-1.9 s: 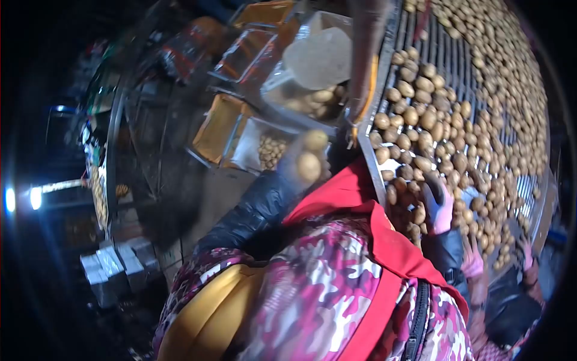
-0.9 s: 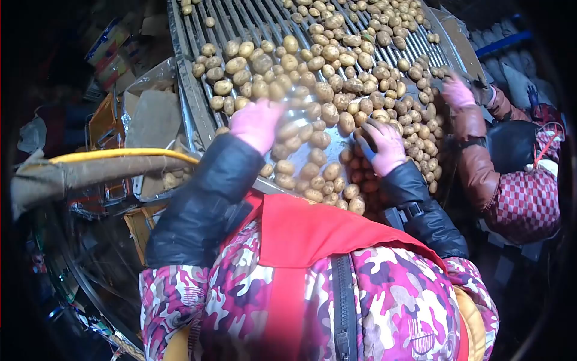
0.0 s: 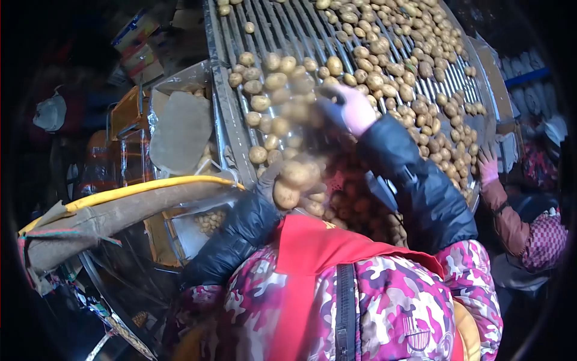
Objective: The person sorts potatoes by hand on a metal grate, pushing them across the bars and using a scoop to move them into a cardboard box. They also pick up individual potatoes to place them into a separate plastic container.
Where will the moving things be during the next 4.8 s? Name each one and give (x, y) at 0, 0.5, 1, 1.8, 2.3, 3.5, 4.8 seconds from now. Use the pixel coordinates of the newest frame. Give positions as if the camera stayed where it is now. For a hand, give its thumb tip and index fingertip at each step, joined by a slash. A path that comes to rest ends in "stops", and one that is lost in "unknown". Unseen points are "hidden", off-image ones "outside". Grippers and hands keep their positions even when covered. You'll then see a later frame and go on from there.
handful of large potatoes: (294, 182) (289, 177) (286, 175) (188, 215) (198, 220) (129, 208) hidden
pair of large potatoes: hidden (311, 70) (305, 101) (282, 160) (178, 157) hidden hidden
pile of loose potatoes: (334, 122) (334, 122) (334, 122) (334, 122) (334, 122) (337, 156) (373, 163)
left hand: (283, 160)/(310, 159) (279, 150)/(300, 149) (278, 152)/(295, 148) (185, 202)/(193, 184) (178, 211)/(185, 205) (144, 208)/(145, 203) (310, 122)/(306, 106)
right hand: (318, 104)/(317, 94) (299, 50)/(293, 62) (294, 92)/(293, 100) (282, 131)/(272, 143) (224, 141)/(220, 145) (348, 202)/(346, 189) (372, 214)/(383, 190)

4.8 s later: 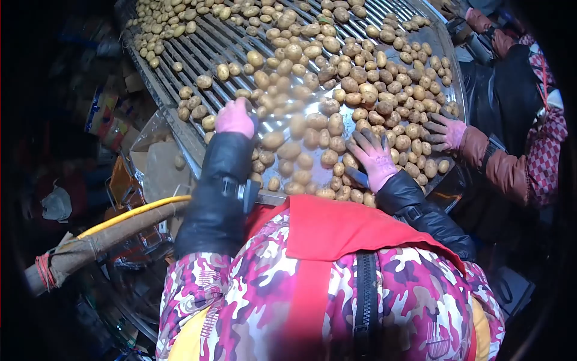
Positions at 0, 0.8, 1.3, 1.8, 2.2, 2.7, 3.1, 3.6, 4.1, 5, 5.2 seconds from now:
handful of small potatoes: hidden hidden (268, 180) (275, 176) (277, 176) (277, 173) (278, 173) (277, 174) (286, 162) (278, 165) (275, 166)
pile of loose potatoes: (325, 122) (327, 118) (305, 127) (290, 114) (284, 126) (291, 129) (291, 129) (290, 136) (296, 116) (240, 116) (240, 116)
left hand: (254, 115)/(245, 104) (292, 124)/(281, 111) (261, 164)/(272, 161) (272, 167)/(285, 161) (275, 168)/(286, 165) (275, 166)/(286, 162) (276, 164)/(287, 160) (274, 166)/(287, 158) (268, 143)/(295, 145) (260, 142)/(286, 145) (269, 149)/(284, 150)
right hand: (351, 169)/(349, 142) (347, 141)/(341, 120) (275, 145)/(270, 119) (245, 103)/(246, 79) (293, 39)/(297, 37) (316, 23)/(316, 23) (323, 59)/(321, 54) (321, 92)/(320, 88) (314, 96)/(309, 87) (248, 111)/(244, 103) (234, 115)/(230, 105)

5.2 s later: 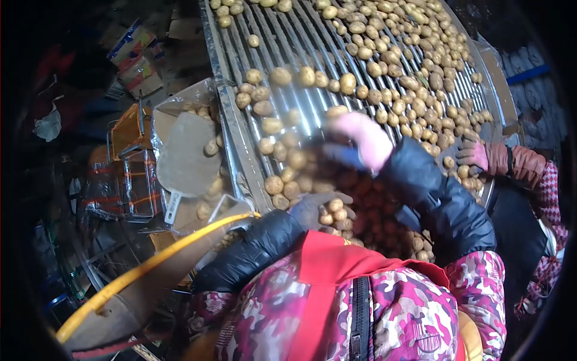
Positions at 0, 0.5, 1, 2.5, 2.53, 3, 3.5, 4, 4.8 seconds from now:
pile of loose potatoes: (334, 158) (327, 157) (323, 153) (323, 153) (323, 153) (327, 151) (354, 143) (351, 156) (352, 158)
left hand: (337, 195)/(347, 199) (326, 199)/(344, 206) (328, 209)/(341, 211) (341, 209)/(349, 206) (341, 208)/(350, 205) (335, 193)/(350, 200) (321, 193)/(335, 196) (331, 194)/(342, 196) (329, 196)/(341, 201)
right hand: (328, 153)/(324, 137) (290, 143)/(276, 123) (383, 47)/(393, 33) (347, 43)/(346, 39) (347, 43)/(346, 39) (363, 112)/(357, 99) (348, 224)/(342, 207) (401, 112)/(411, 90) (406, 84)/(402, 75)

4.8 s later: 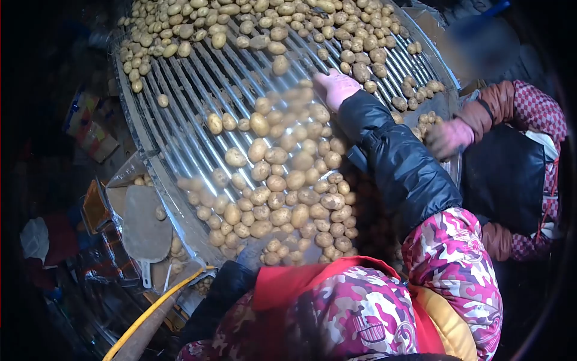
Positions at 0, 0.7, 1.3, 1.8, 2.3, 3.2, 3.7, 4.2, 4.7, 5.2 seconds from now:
handful of small potatoes: (278, 253) (276, 253) (272, 248) (271, 240) (271, 250) (269, 248) (228, 297) (214, 286) hidden hidden
pile of loose potatoes: (284, 185) (284, 185) (284, 185) (284, 185) (284, 185) (284, 185) (284, 185) (284, 185) (302, 198) (329, 200)
left hand: (265, 238)/(283, 236) (264, 237)/(281, 237) (254, 233)/(275, 228) (253, 230)/(277, 219) (257, 233)/(277, 232) (253, 236)/(276, 232) (212, 292)/(218, 294) (193, 282)/(193, 273) (278, 193)/(250, 164) (332, 235)/(335, 208)
right hand: (322, 90)/(317, 81) (363, 90)/(359, 84) (372, 100)/(369, 94) (305, 238)/(304, 222) (322, 176)/(322, 160) (289, 268)/(279, 258) (271, 263)/(261, 257) (337, 233)/(330, 228) (377, 264)/(380, 256) (358, 251)/(364, 234)

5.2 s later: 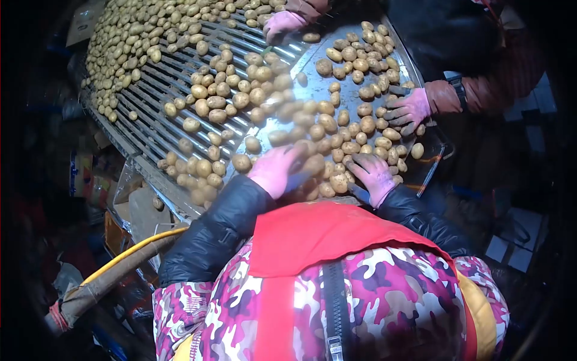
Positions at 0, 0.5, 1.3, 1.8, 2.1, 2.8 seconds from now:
pile of loose potatoes: (288, 135) (314, 133) (265, 150) (238, 139) (254, 137) (301, 112)
left hand: (304, 171)/(296, 141) (314, 111)/(313, 107) (226, 166)/(245, 162) (274, 152)/(294, 144) (185, 101)/(176, 97) (272, 61)/(268, 46)
right hand: (352, 186)/(349, 163) (354, 190)/(350, 164) (303, 172)/(284, 158) (296, 179)/(283, 157) (363, 155)/(358, 139) (380, 192)/(375, 170)

